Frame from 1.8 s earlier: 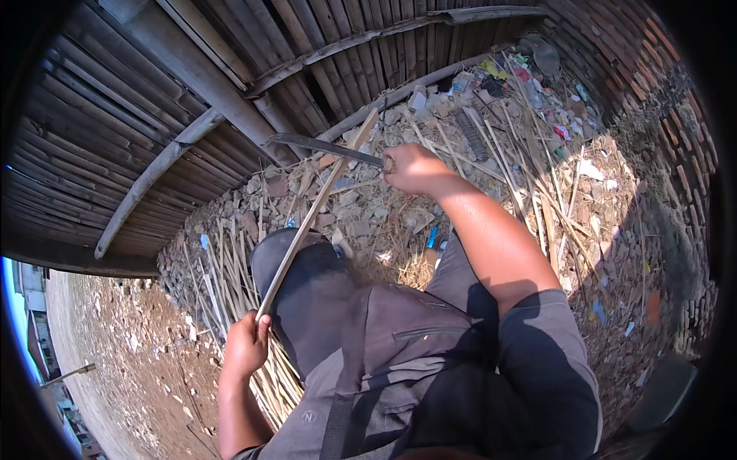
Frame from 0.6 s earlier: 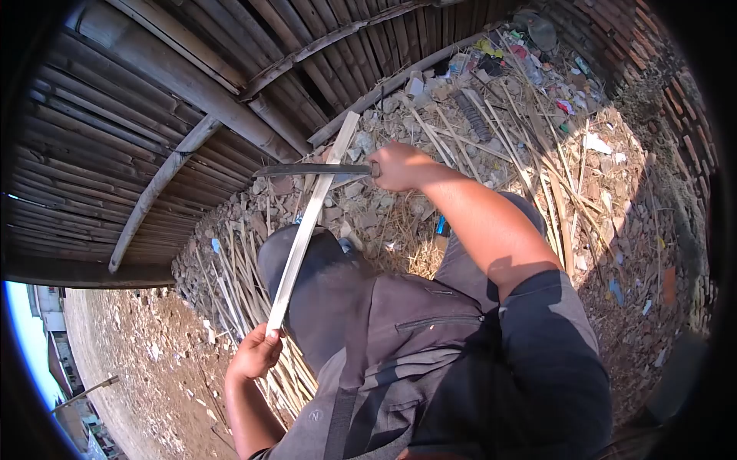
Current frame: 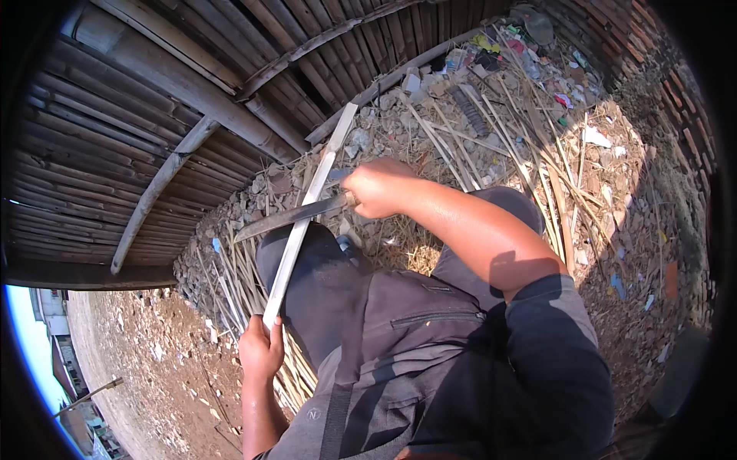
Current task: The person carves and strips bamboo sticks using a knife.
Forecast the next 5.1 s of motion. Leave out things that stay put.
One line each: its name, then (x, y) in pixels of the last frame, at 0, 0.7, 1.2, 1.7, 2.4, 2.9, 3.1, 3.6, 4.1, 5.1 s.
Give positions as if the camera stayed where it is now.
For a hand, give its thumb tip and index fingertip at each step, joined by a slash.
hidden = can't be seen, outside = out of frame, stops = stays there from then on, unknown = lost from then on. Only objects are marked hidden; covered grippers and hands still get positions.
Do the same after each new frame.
long steel knife: (302, 213) (333, 162) (326, 159) (302, 236) (308, 206) (315, 182) (301, 232) (305, 229) (304, 235) (326, 157)
left hand: (276, 320)/(266, 331) (269, 319)/(261, 318) (268, 324)/(265, 328) (269, 318)/(264, 317) (268, 317)/(261, 331) (269, 319)/(269, 335) (272, 318)/(274, 334) (271, 319)/(272, 332) (272, 317)/(272, 331) (265, 319)/(257, 335)
right hand: (363, 207)/(357, 192) (381, 167)/(377, 149) (382, 165)/(373, 157) (365, 197)/(352, 191) (372, 200)/(362, 194) (376, 186)/(369, 179) (368, 206)/(355, 201) (373, 209)/(363, 203) (369, 214)/(358, 207) (389, 171)/(374, 152)

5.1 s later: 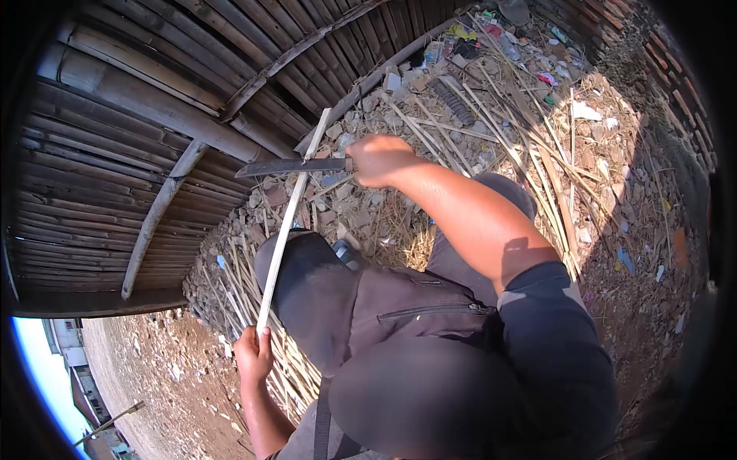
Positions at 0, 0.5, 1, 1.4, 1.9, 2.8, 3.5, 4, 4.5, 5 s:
long steel knife: (306, 166) (286, 238) (300, 164) (286, 242) (292, 182) (278, 241) (280, 237) (276, 199) (297, 184) (334, 110)
flat bamboo strip: (288, 220) (294, 218) (282, 227) (283, 227) (281, 223) (286, 232) (290, 230) (280, 232) (297, 230) (283, 234)
left hand: (266, 326)/(260, 343) (266, 326)/(262, 343) (257, 332)/(254, 348) (255, 330)/(251, 345) (259, 330)/(256, 346) (258, 342)/(253, 352) (262, 338)/(256, 349) (259, 341)/(256, 353) (268, 342)/(270, 356) (263, 345)/(269, 362)
right hand: (367, 171)/(353, 155) (346, 216)/(335, 211) (351, 188)/(345, 175) (343, 207)/(337, 203) (354, 190)/(345, 182) (342, 210)/(332, 201) (342, 204)/(331, 197) (344, 193)/(336, 181) (361, 186)/(355, 177) (382, 139)/(382, 128)

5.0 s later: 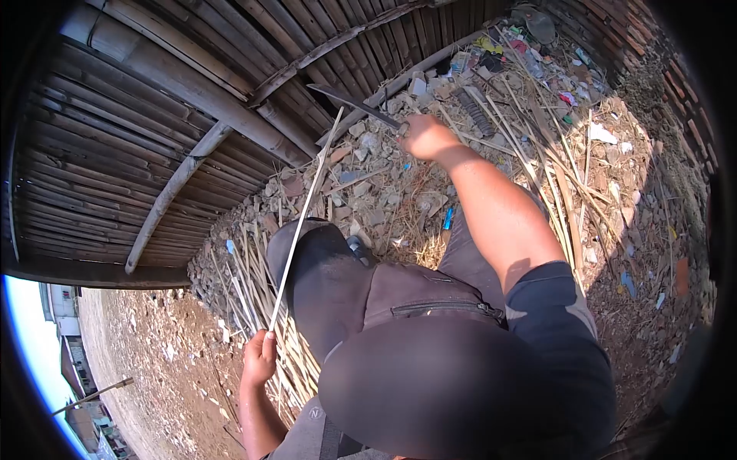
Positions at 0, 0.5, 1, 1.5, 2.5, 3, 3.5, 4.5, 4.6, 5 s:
long steel knife: (364, 107) (300, 212) (296, 247) (306, 185) (317, 174) (294, 258) (302, 229) (319, 157) (332, 152) (291, 252)
left hand: (268, 331)/(271, 348) (270, 329)/(274, 346) (273, 322)/(277, 339) (275, 324)/(276, 339) (278, 333)/(274, 344) (278, 326)/(275, 338) (277, 325)/(274, 336) (272, 328)/(268, 339) (270, 322)/(264, 334) (275, 324)/(271, 333)
right hand: (408, 139)/(408, 130) (361, 203)/(357, 194) (352, 224)/(346, 214) (368, 188)/(363, 177) (373, 187)/(367, 179) (350, 228)/(343, 218) (358, 209)/(354, 201) (371, 176)/(366, 166) (387, 166)/(380, 155) (346, 228)/(340, 219)

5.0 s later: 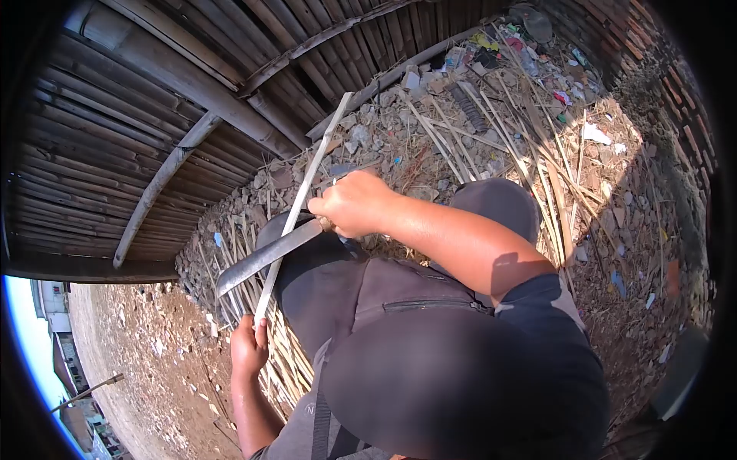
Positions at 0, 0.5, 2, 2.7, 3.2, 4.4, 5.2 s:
long steel knife: (280, 246) (303, 188) (324, 127) (294, 219) (297, 196) (288, 164) (320, 142)
left hand: (263, 319)/(259, 329) (263, 319)/(257, 329) (254, 325)/(260, 340) (251, 321)/(259, 342) (250, 320)/(257, 341) (249, 332)/(255, 349) (258, 328)/(258, 339)
right hand: (336, 221)/(331, 212) (366, 184)/(355, 176) (379, 157)/(370, 137) (357, 200)/(348, 191) (368, 186)/(351, 176) (361, 175)/(350, 159) (384, 151)/(371, 142)

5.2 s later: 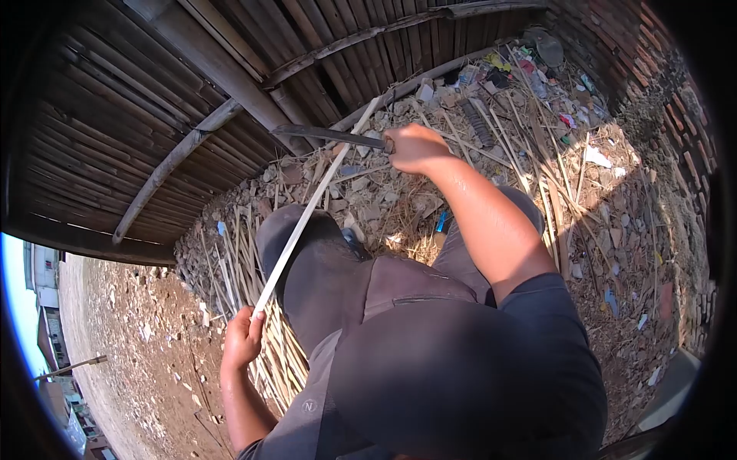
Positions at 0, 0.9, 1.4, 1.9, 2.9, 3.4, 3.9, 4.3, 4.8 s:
long steel knife: (341, 137) (380, 82) (327, 158) (349, 122) (368, 77) (321, 148) (345, 98) (436, 18) (405, 82)
flat bamboo strip: (310, 208) (306, 207) (308, 203) (308, 206) (298, 205) (301, 189) (317, 169) (368, 30) (372, 69)
left hand: (260, 311)/(258, 323) (261, 317)/(262, 325) (268, 306)/(264, 310) (263, 310)/(257, 316) (264, 319)/(254, 322) (275, 302)/(276, 309) (271, 274)/(269, 290) (324, 131)/(329, 135) (349, 127)/(349, 143)
right hand: (400, 151)/(388, 142) (400, 131)/(408, 112) (382, 174)/(378, 168) (396, 151)/(388, 139) (403, 134)/(403, 120) (385, 166)/(380, 155) (393, 136)/(399, 127) (441, 81)/(450, 81) (432, 119)/(439, 114)

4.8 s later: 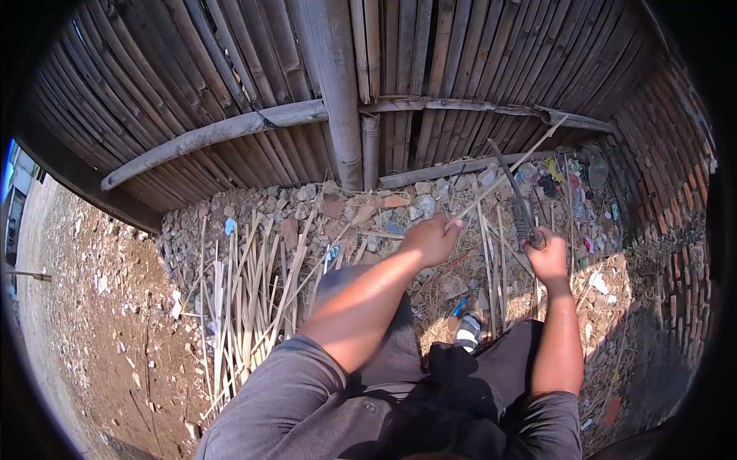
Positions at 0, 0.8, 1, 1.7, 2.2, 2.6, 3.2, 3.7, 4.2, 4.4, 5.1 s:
long steel knife: (516, 193) (502, 203) (476, 227) (520, 200) (511, 206) (455, 262) (418, 286) (450, 242) (475, 211) (486, 207) (428, 288)
flat bamboo strip: (506, 174) (526, 203) (537, 214) (527, 216) (533, 212) (466, 259) (429, 281) (421, 273) (420, 270) (422, 272) (427, 268)
left hand: (461, 222)/(442, 229) (467, 251)/(443, 256) (475, 256)/(452, 260) (462, 260)/(440, 262) (463, 269)/(443, 271) (384, 341)/(367, 349) (346, 368)/(328, 374) (340, 362)/(326, 371) (336, 357)/(331, 374) stops
right hand: (525, 242)/(530, 239) (521, 254)/(526, 237) (513, 263)/(519, 242) (531, 249)/(534, 237) (530, 256)/(531, 238) (496, 292)/(496, 276) (463, 311)/(463, 294) (481, 283)/(483, 265) (492, 260)/(494, 241) (501, 254)/(508, 233) (488, 288)/(482, 276)

